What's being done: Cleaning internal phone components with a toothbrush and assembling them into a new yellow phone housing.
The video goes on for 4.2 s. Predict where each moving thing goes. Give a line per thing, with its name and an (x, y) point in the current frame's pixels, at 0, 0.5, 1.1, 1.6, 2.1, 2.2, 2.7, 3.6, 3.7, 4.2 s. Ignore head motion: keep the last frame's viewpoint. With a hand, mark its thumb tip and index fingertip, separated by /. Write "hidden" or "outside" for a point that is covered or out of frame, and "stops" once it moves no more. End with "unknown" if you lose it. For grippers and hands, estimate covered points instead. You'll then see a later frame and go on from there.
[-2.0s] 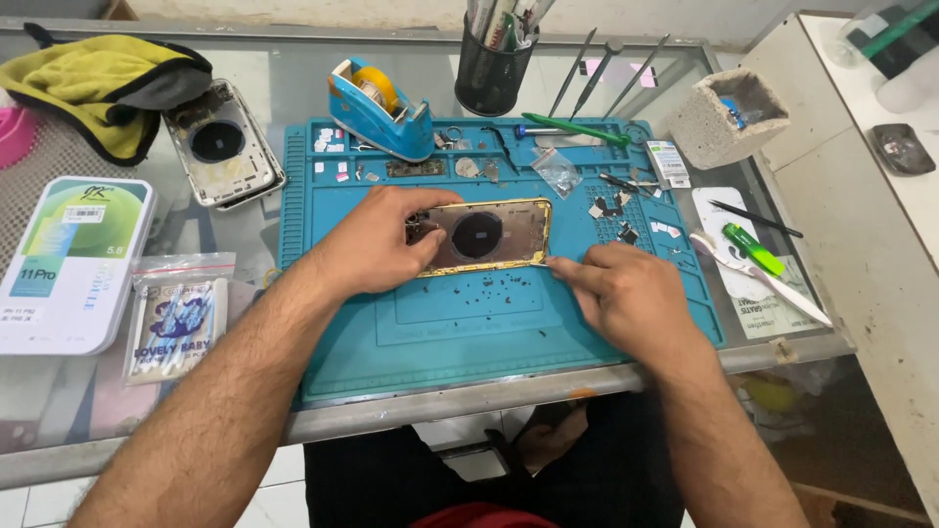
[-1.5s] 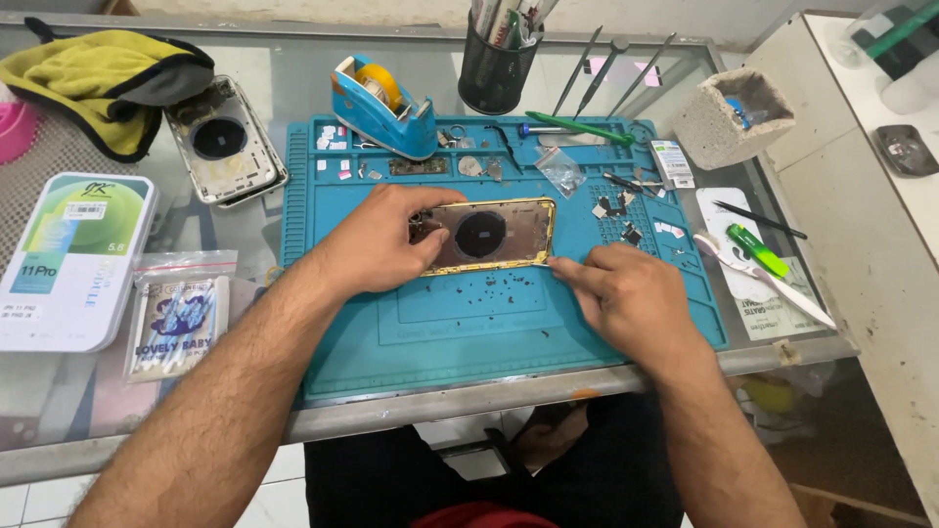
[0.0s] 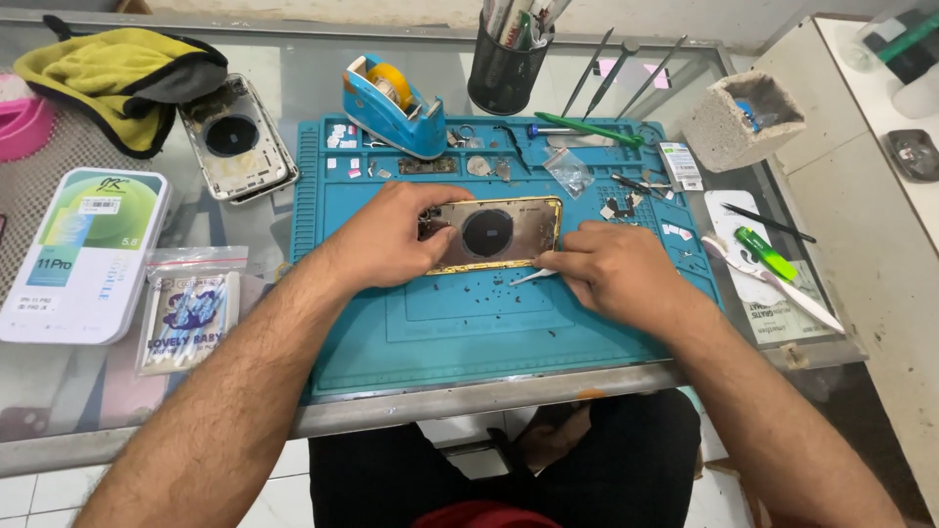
thin metal scraper tool: (537, 274) (545, 256) (580, 240) (557, 270) (583, 269) (580, 268) hidden hidden hidden hidden
right hand: (559, 258)/(542, 264) (563, 247)/(542, 242) (587, 249)/(577, 237) (576, 278)/(566, 272) (575, 278)/(549, 271) (573, 279)/(548, 271) (567, 273)/(539, 269) (562, 275)/(532, 272) (569, 274)/(538, 270) (559, 278)/(529, 272)

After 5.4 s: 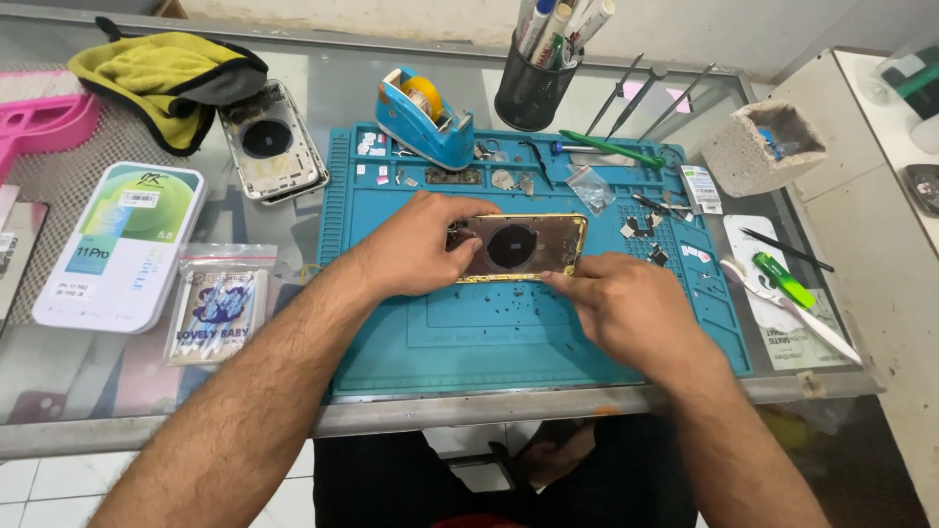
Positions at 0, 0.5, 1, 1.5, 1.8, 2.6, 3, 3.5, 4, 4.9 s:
thin metal scraper tool: hidden hidden hidden (525, 290) (524, 293) (531, 313) (541, 297) (542, 279) hidden hidden
right hand: (573, 289)/(547, 286) (572, 290)/(543, 284) (571, 293)/(545, 287) (541, 291)/(529, 274) (541, 287)/(528, 276) (529, 305)/(525, 299) (534, 309)/(533, 298) (558, 290)/(545, 280) (566, 291)/(542, 285) (560, 295)/(533, 287)

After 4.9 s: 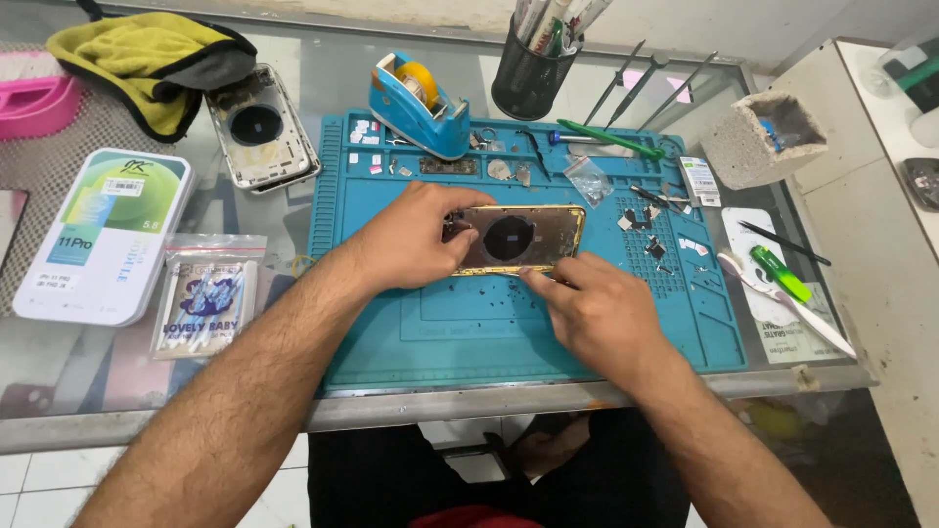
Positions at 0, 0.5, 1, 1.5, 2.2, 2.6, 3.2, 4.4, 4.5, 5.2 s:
right hand: (556, 288)/(529, 280) (555, 282)/(529, 279) (554, 284)/(529, 279) (546, 287)/(522, 281) (557, 286)/(530, 280) (535, 287)/(513, 283) stops

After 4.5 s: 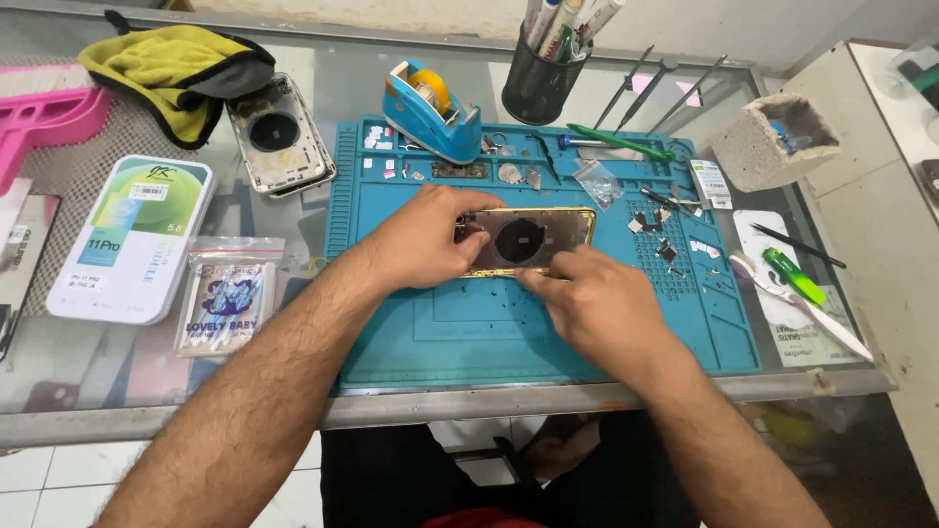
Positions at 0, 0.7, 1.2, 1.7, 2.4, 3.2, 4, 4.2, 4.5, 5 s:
yellow phone housing: (519, 241) (522, 242) (525, 229) (540, 231) (525, 228) stops
thin metal scraper tool: hidden hidden (495, 284) (515, 295) (530, 319) (517, 271) hidden hidden hidden hidden
right hand: (546, 284)/(525, 280) (545, 283)/(521, 280) (512, 288)/(500, 271) (539, 284)/(506, 282) (540, 316)/(511, 308) (537, 276)/(529, 270) (513, 285)/(491, 279) stops

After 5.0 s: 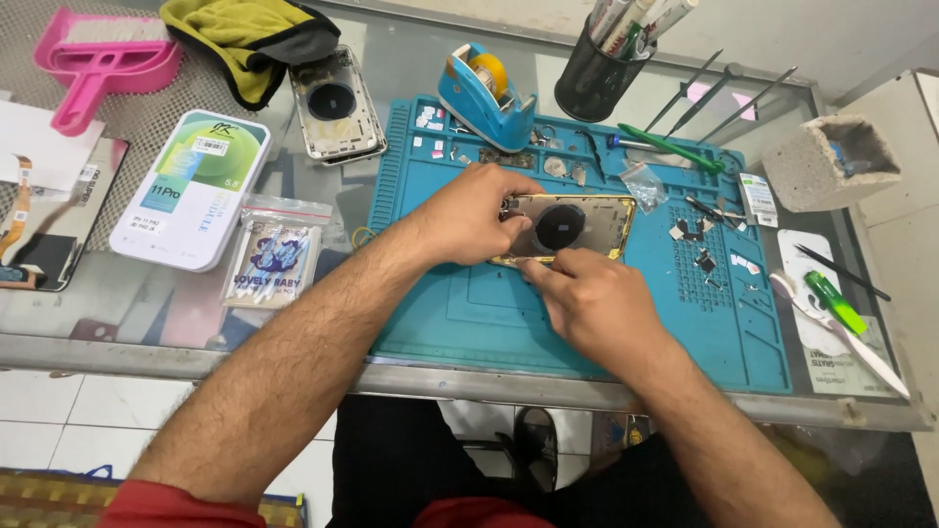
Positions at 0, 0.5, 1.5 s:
yellow phone housing: (560, 227) (560, 227) (551, 175)
left hand: (531, 221)/(550, 193) (528, 217)/(544, 192) (533, 213)/(555, 166)
right hand: (548, 279)/(528, 268) (543, 277)/(520, 266) (613, 243)/(608, 236)

